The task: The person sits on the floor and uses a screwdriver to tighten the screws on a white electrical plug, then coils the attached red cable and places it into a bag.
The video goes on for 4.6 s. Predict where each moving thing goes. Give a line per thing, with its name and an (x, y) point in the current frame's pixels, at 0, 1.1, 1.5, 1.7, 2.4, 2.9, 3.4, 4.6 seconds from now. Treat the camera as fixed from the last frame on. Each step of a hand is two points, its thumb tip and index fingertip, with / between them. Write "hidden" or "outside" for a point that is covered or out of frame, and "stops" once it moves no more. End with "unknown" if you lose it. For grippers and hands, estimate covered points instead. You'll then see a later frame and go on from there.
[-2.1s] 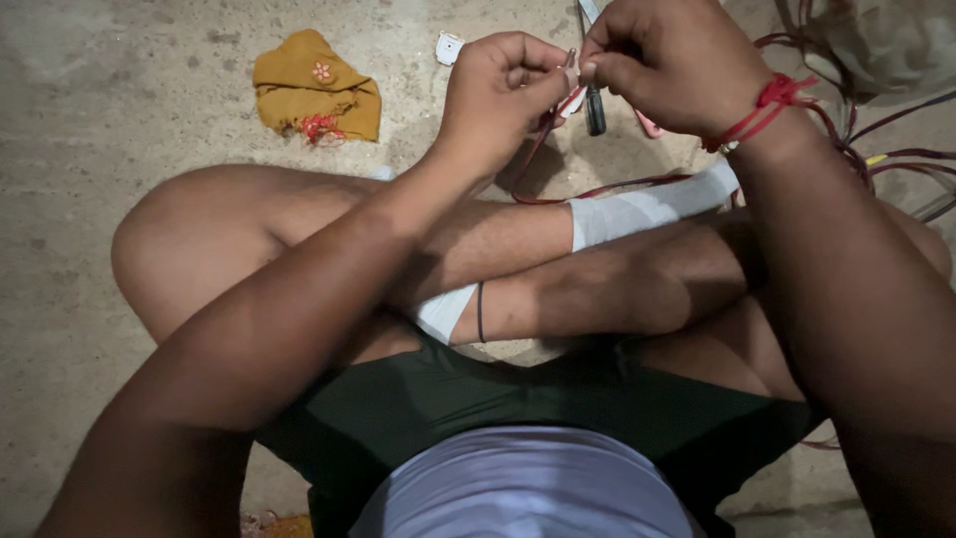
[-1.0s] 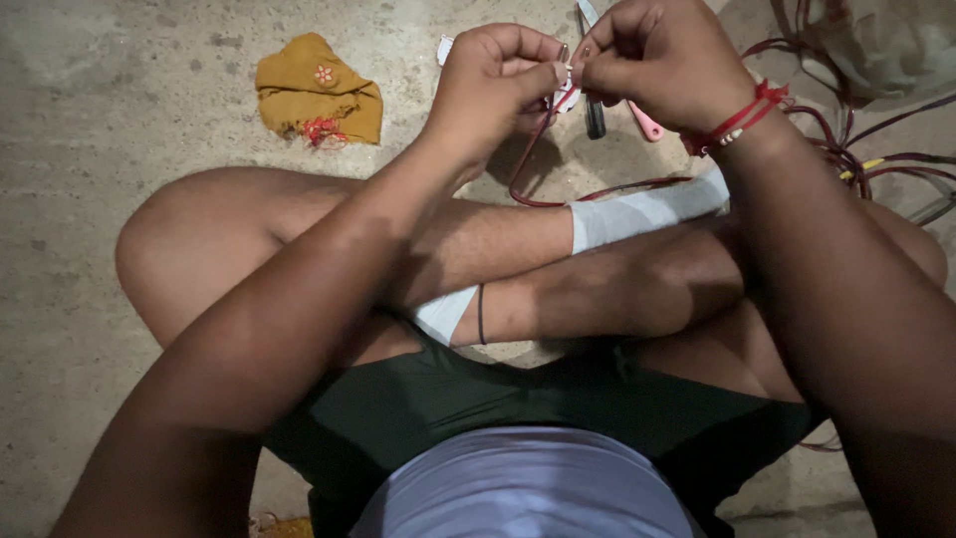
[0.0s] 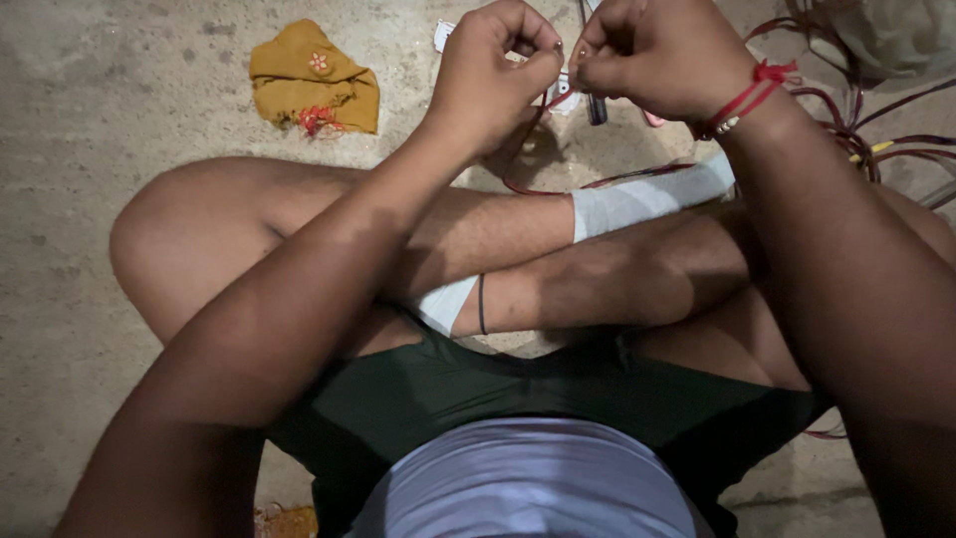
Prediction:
white two-pin plug body: (562, 87) (564, 77) (565, 80) (563, 79) (587, 36) (582, 36) (586, 30) (576, 32)
long red cable: (550, 193) (549, 193) (549, 191) (547, 189) (574, 169) (567, 195) (572, 201) (559, 192)
left hand: (559, 50)/(554, 43) (558, 49)/(551, 20) (566, 55)/(534, 32) (563, 57)/(545, 60) (562, 65)/(550, 52) (561, 43)/(558, 58) (562, 50)/(567, 55) (581, 54)/(564, 58)
right hand: (581, 76)/(582, 70) (585, 57)/(578, 54) (578, 67)/(558, 43) (567, 62)/(555, 41) (611, 23)/(611, 3) (608, 19)/(608, 8) (618, 20)/(608, 2) (605, 27)/(600, 12)

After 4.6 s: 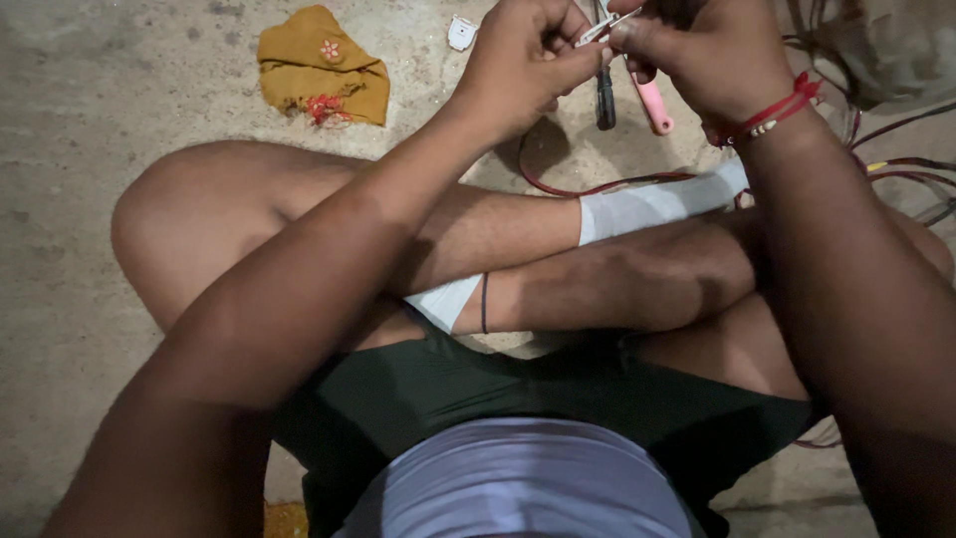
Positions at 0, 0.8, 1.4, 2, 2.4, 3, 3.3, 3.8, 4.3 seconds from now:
white two-pin plug body: (596, 33) (591, 42) (587, 41) (592, 43) (595, 46) (595, 52) (592, 50) (580, 39) (584, 37)
left hand: (599, 55)/(582, 58) (594, 66)/(582, 63) (597, 54)/(589, 53) (592, 55)/(578, 51) (603, 49)/(588, 55) (592, 31)/(598, 30) (591, 29)/(593, 42) (583, 31)/(584, 37) (585, 36)/(585, 38)
right hand: (625, 29)/(621, 13) (618, 41)/(612, 15) (611, 39)/(609, 18) (615, 35)/(612, 22) (618, 34)/(612, 24) (606, 32)/(595, 29) (605, 30)/(598, 25) (599, 46)/(610, 52) (591, 39)/(605, 44)

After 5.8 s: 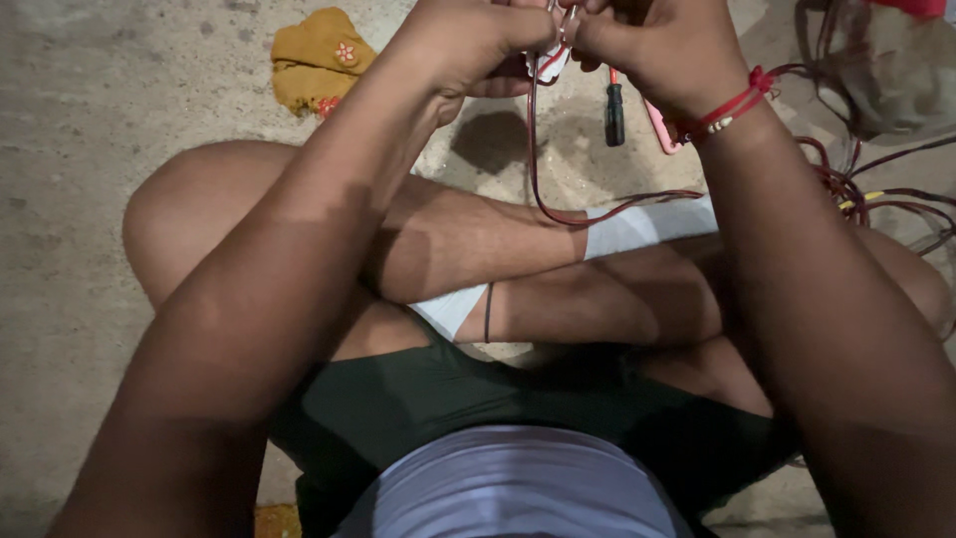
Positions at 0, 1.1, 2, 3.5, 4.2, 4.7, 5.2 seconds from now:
white two-pin plug body: (551, 49) (555, 6) (550, 22) (533, 21) (541, 35) (538, 43) (535, 44)
long red cable: (571, 223) (602, 201) (618, 212) (607, 203) (614, 213) (620, 215) (636, 212)
left hand: (559, 26)/(555, 33) outside outside outside/(522, 5) outside/(537, 8) (543, 5)/(540, 16) (539, 5)/(539, 25)
right hand: (568, 25)/(581, 21) (560, 30)/(546, 52) (571, 43)/(562, 66) (553, 38)/(556, 58) (555, 47)/(552, 68) (555, 61)/(530, 73) (560, 68)/(534, 76)

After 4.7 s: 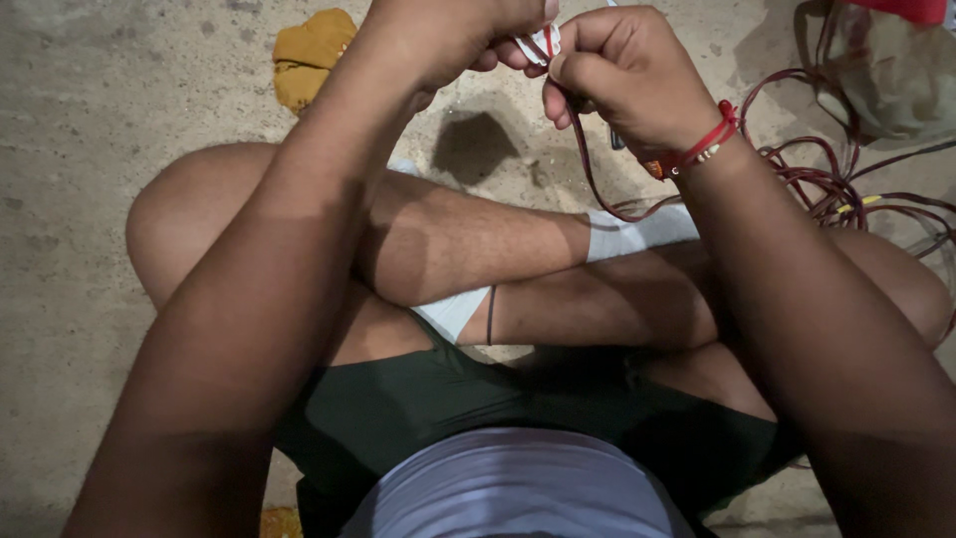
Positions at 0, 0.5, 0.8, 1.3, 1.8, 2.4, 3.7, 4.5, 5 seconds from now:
white two-pin plug body: (539, 43) (537, 44) (538, 40) (543, 36) (549, 29) (555, 22) (585, 10) (584, 12) (570, 6)
long red cable: (621, 217) (637, 214) (662, 202) (633, 215) (626, 210) (637, 207) (807, 186) (636, 191) (639, 200)
left hand: (545, 5)/(542, 16) (540, 5)/(540, 25) (543, 3)/(542, 14) (541, 2)/(536, 13) outside/(539, 10) outside/(541, 6) outside outside outside
right hand: (556, 61)/(532, 74) (562, 69)/(536, 76) (572, 61)/(547, 80) (568, 58)/(556, 80) (574, 49)/(556, 68) (583, 43)/(567, 60) (635, 26)/(633, 32) (613, 1)/outside (613, 11)/outside

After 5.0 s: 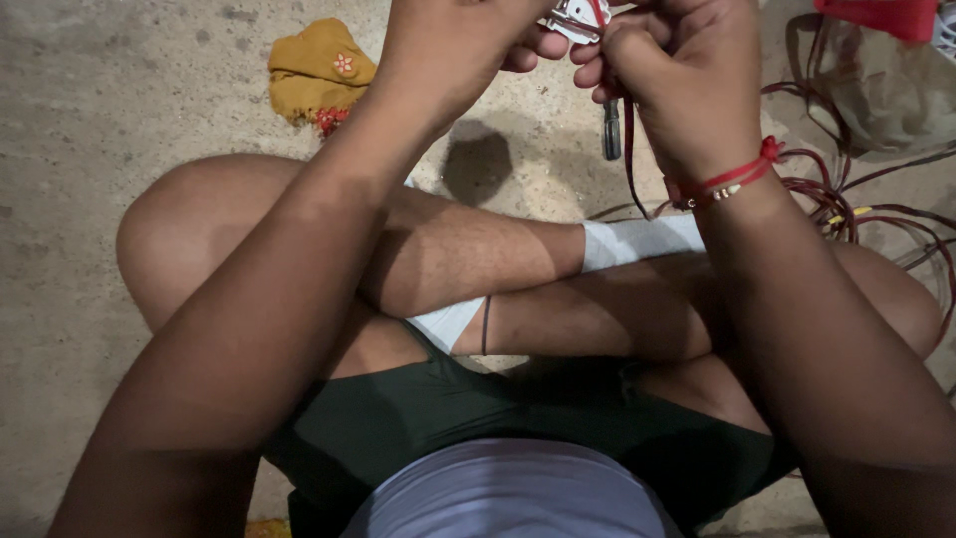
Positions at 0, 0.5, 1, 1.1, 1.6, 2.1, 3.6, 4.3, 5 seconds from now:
white two-pin plug body: (578, 18) (578, 24) (566, 26) (566, 25) (571, 18) (541, 4) (549, 37) (550, 36) (569, 26)
white plug cover: hidden hidden hidden hidden hidden (475, 50) (562, 22) (561, 28) (571, 32)
long red cable: (641, 209) (629, 213) (620, 214) (618, 213) (619, 212) (608, 194) (609, 219) (607, 220) (597, 188)
left hand: outside (544, 13)/(548, 27) (541, 6)/(542, 20) outside/(541, 17) outside/(545, 6) outside/(518, 1) (542, 15)/outside (525, 11)/outside (553, 36)/outside
right hand: (620, 23)/(596, 3) (607, 30)/(591, 10) (598, 39)/(581, 14) (594, 40)/(585, 19) (597, 23)/(573, 8) outside (559, 54)/(581, 37) (556, 64)/(572, 35) (575, 48)/(597, 21)

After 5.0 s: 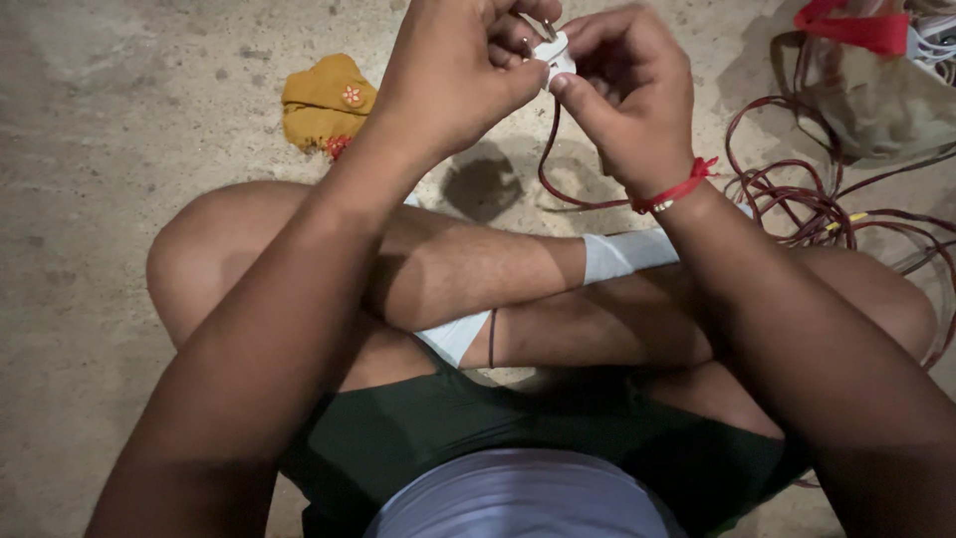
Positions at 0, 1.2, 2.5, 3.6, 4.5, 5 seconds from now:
white plug cover: (556, 64) (537, 59) (557, 55) (566, 47) (558, 68) (569, 45)
long red cable: (589, 205) (812, 196) (637, 227) (850, 197) (827, 182) (852, 191)
left hand: (539, 69)/(547, 23) (521, 63)/(545, 34) (548, 84)/(556, 55) (573, 67)/(582, 52) (566, 86)/(569, 69) (571, 62)/(581, 44)
right hand: (559, 78)/(577, 54) (581, 88)/(575, 53) (556, 85)/(575, 79) (588, 88)/(603, 93) (586, 97)/(588, 101) (623, 78)/(624, 80)

